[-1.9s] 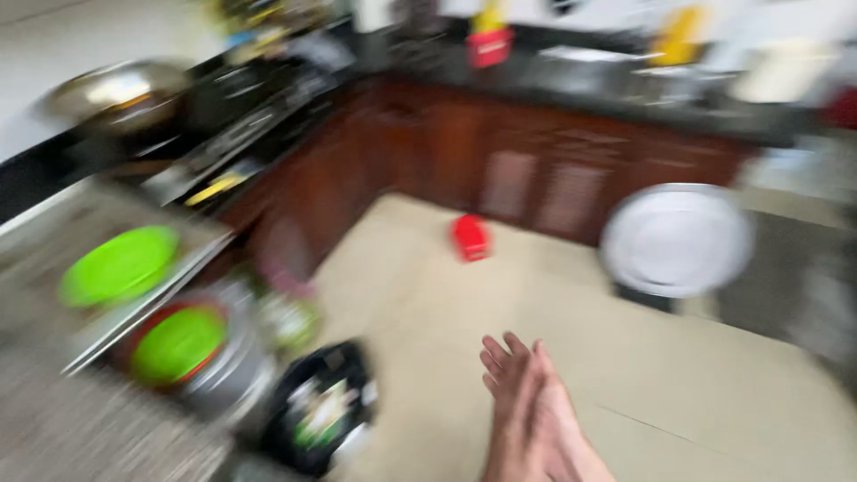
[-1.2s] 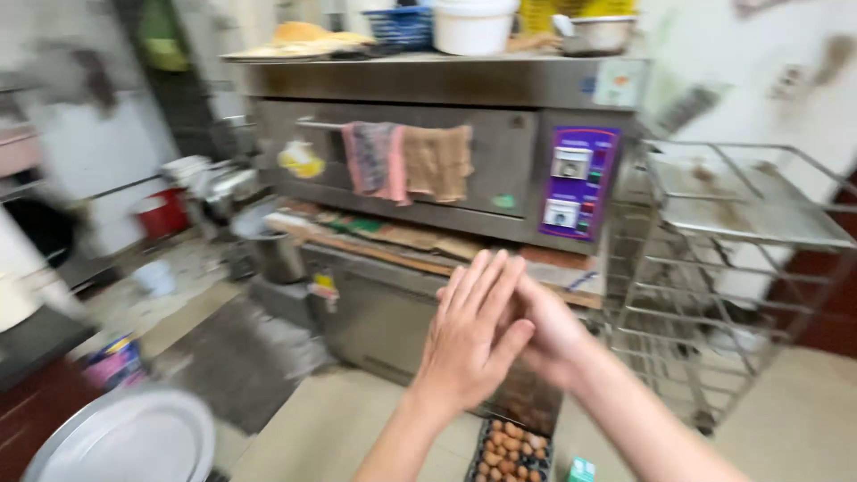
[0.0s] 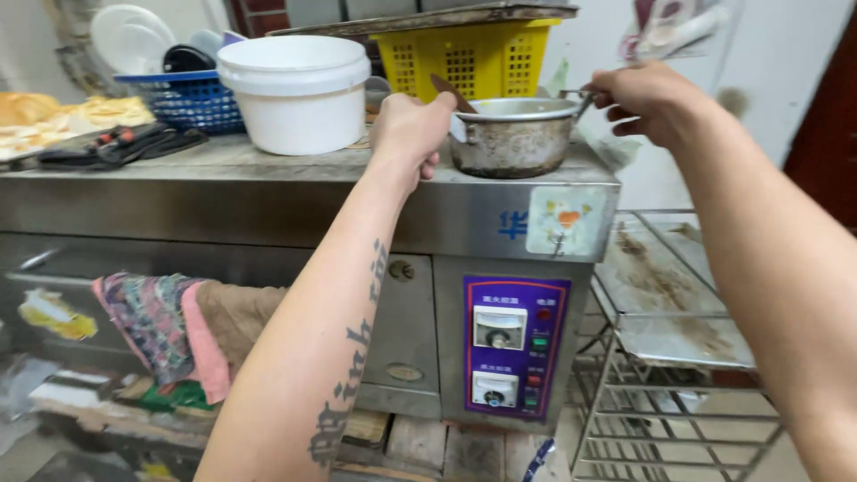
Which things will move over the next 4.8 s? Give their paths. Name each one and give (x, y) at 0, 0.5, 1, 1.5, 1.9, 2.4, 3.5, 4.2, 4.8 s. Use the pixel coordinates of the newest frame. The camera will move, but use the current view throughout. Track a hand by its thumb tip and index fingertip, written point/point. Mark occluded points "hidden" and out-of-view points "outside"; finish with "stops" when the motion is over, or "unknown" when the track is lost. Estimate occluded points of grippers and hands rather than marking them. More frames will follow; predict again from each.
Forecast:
small two-handled metal pot: (513, 135) (467, 84) outside hidden hidden hidden hidden hidden hidden
wooden-handled pastry brush: (454, 95) (402, 37) outside hidden hidden hidden hidden hidden hidden
left hand: (449, 97)/(437, 125) (361, 44)/(353, 80) outside unknown
right hand: (592, 81)/(585, 92) (563, 21)/(551, 35) outside unknown

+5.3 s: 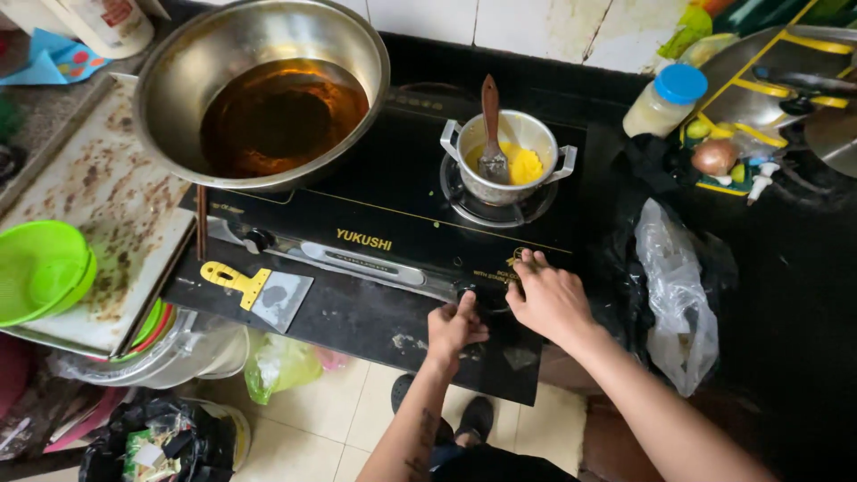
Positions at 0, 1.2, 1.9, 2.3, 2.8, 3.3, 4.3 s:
wooden-handled pastry brush: (491, 129) (495, 159) (484, 141) (493, 127) (489, 135) (488, 132) (493, 146)
left hand: (471, 294)/(474, 312) (523, 116)/(512, 109) (497, 124)/(487, 136) (502, 110)/(495, 114) (500, 127)/(493, 131) (499, 134)/(493, 136) (504, 122)/(496, 127)
right hand: (508, 287)/(514, 267) (560, 177)/(562, 183) (560, 172)/(559, 178) (575, 161)/(584, 173) (578, 165)/(587, 173) stops

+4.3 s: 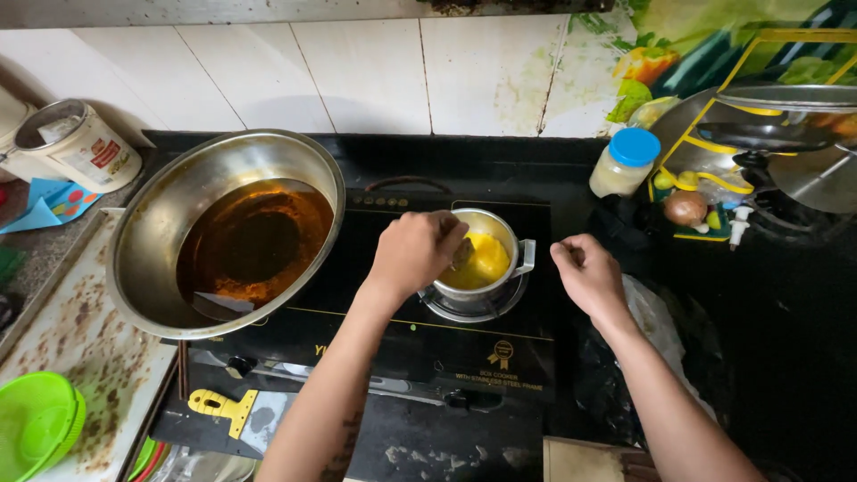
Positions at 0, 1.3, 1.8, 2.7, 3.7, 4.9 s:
small two-handled metal pot: (474, 254) (474, 254) (474, 254) (474, 254) (470, 258) outside
wooden-handled pastry brush: (459, 250) hidden hidden (470, 291) (470, 291) outside
left hand: (465, 231)/(459, 232) (461, 237)/(453, 236) (465, 246)/(462, 243) (479, 353)/(461, 301) (403, 283)/(399, 299) outside
right hand: (555, 246)/(559, 248) (553, 245)/(558, 246) (556, 243)/(556, 245) (564, 256)/(567, 257) (540, 250)/(543, 262) outside

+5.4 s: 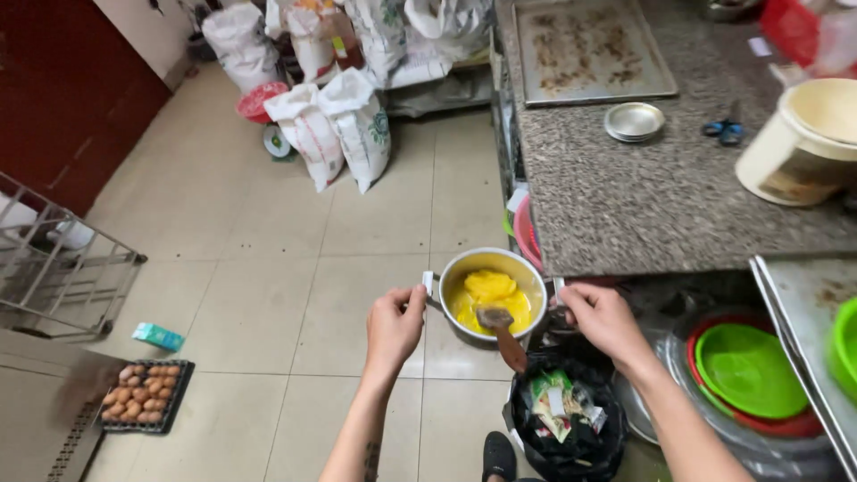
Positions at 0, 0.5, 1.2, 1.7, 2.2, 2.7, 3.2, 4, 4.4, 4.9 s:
small two-handled metal pot: (493, 295) (492, 158) (573, 138) (574, 142) (574, 142) (574, 142) (576, 138) (593, 71) (625, 66) (628, 61)
wooden-handled pastry brush: (505, 337) (483, 162) (546, 110) (551, 46) (551, 46) (551, 46) (555, 135) (570, 26) (599, 15) outside
stained rectangular baking tray: (589, 47) (589, 47) (589, 47) (589, 47) (578, 61) (563, 68) (549, 21) (561, 18) stops
left hand: (418, 290)/(425, 303) (446, 150)/(450, 163) (553, 132)/(556, 142) (562, 35)/(559, 40) (538, 25)/(538, 28) (494, 54)/(487, 55) (478, 70)/(478, 73) (597, 69)/(587, 86) (639, 73)/(637, 86) (599, 68)/(618, 59)
right hand: (563, 289)/(558, 308) (549, 177)/(544, 191) (606, 190)/(594, 202) (613, 109)/(625, 119) (598, 101)/(618, 128) (618, 97)/(632, 116) (618, 188)/(618, 209) (607, 117)/(592, 138) (624, 103)/(612, 125) (622, 106)/(595, 117)

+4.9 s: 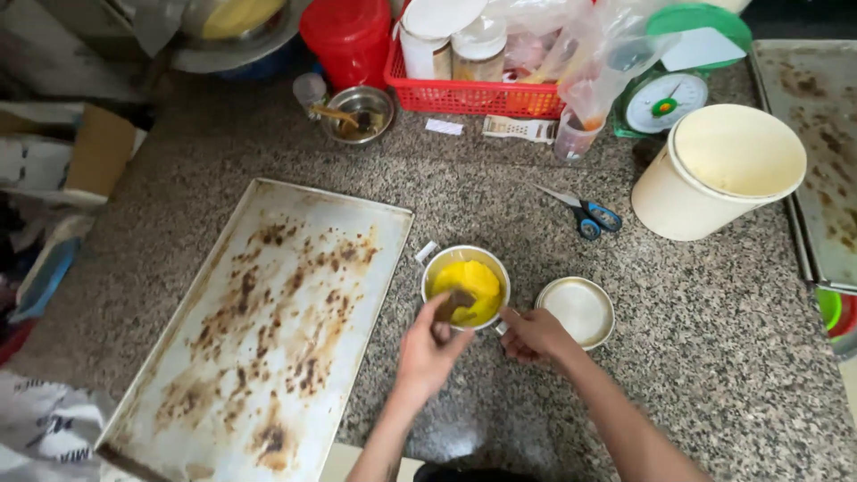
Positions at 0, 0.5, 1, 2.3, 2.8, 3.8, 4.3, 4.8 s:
wooden-handled pastry brush: (447, 312) (456, 263) (406, 280) (414, 290) (417, 282) (448, 281) (405, 288) (432, 274)
left hand: (469, 333)/(452, 296) (459, 260)/(454, 262) (400, 271)/(403, 276) (400, 288)/(405, 283) (403, 278)/(407, 274) (427, 290)/(438, 275) (394, 282)/(400, 281) (418, 265)/(423, 260)
right hand: (500, 306)/(504, 346) (497, 307)/(493, 341) (495, 305)/(487, 338) (494, 304)/(484, 337) (494, 305)/(485, 337) (495, 304)/(486, 337) (495, 304)/(485, 336) (521, 297)/(527, 330)

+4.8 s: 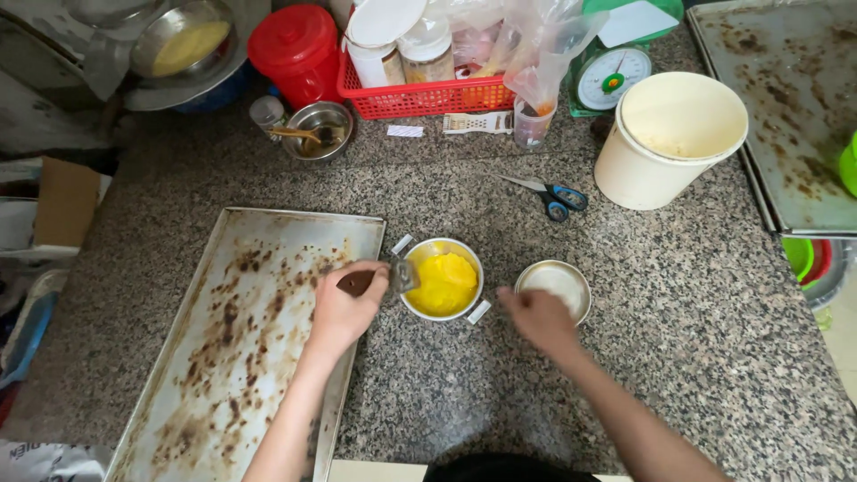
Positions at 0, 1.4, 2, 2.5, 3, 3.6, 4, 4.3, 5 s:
wooden-handled pastry brush: (379, 280) (411, 258) (423, 294) (488, 306) (479, 317) (487, 318) (488, 344) (503, 350) (513, 322)
small round metal tin: (554, 291) (544, 274) (523, 273) (496, 283) (481, 282) (483, 282) (499, 286) (504, 287) (513, 279)
left hand: (387, 271)/(392, 265) (417, 247)/(422, 246) (436, 295)/(438, 284) (494, 335)/(505, 312) (482, 323)/(497, 313) (489, 323)/(503, 313) (503, 371)/(512, 351) (508, 375)/(527, 358) (516, 350)/(533, 339)
right hand: (495, 288)/(507, 319) (580, 244)/(546, 243) (553, 238)/(520, 247) (522, 239)/(475, 261) (507, 242)/(455, 262) (512, 241)/(457, 267) (522, 237)/(475, 252) (524, 237)/(483, 263) (529, 229)/(507, 262)

